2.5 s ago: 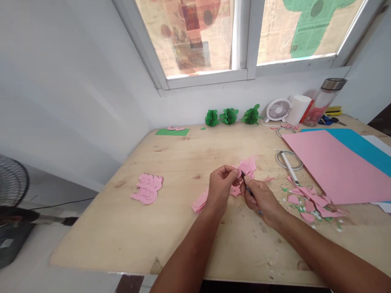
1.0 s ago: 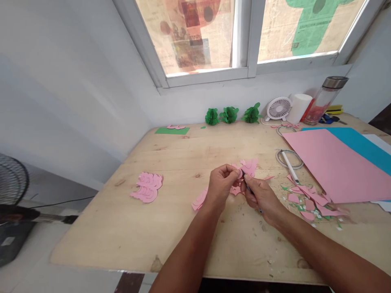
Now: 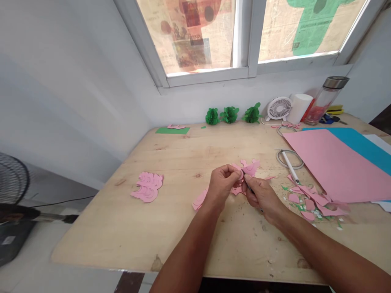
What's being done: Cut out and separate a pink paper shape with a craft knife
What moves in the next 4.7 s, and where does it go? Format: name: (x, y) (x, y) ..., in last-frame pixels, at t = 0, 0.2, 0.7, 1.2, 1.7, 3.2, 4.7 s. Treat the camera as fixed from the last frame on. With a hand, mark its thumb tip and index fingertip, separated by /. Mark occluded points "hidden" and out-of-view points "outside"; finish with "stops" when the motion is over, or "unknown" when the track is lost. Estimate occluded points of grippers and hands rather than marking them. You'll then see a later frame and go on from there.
small black craft snips: (247, 184) (248, 184) (253, 179) (268, 170) (277, 166) (264, 171) (263, 172)
left hand: (243, 174)/(241, 178) (243, 174)/(241, 177) (241, 172)/(239, 176) (244, 181)/(246, 181) (250, 186)/(256, 184) (248, 172)/(246, 175) (250, 175)/(245, 176)
right hand: (244, 175)/(244, 192) (245, 174)/(245, 192) (252, 169)/(248, 183) (271, 159)/(262, 170) (281, 154)/(271, 165) (252, 172)/(258, 177) (252, 170)/(254, 174)

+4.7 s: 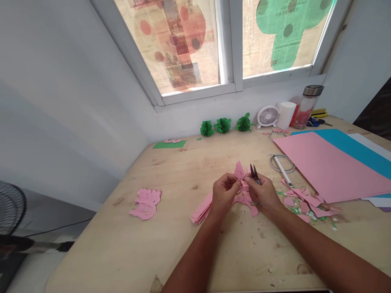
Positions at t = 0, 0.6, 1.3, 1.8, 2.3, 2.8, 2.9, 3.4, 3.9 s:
small black craft snips: (255, 177) (253, 179) (255, 178) (260, 175) (250, 184) (245, 188) stops
left hand: (243, 182)/(239, 184) (234, 181)/(237, 176) (241, 182)/(239, 184) (246, 185)/(243, 187) (233, 178)/(231, 180) (231, 180)/(228, 181) stops
right hand: (244, 177)/(247, 180) (243, 182)/(252, 188) (245, 178)/(248, 180) (247, 174)/(250, 177) (249, 173)/(242, 182) (241, 179)/(239, 192) stops

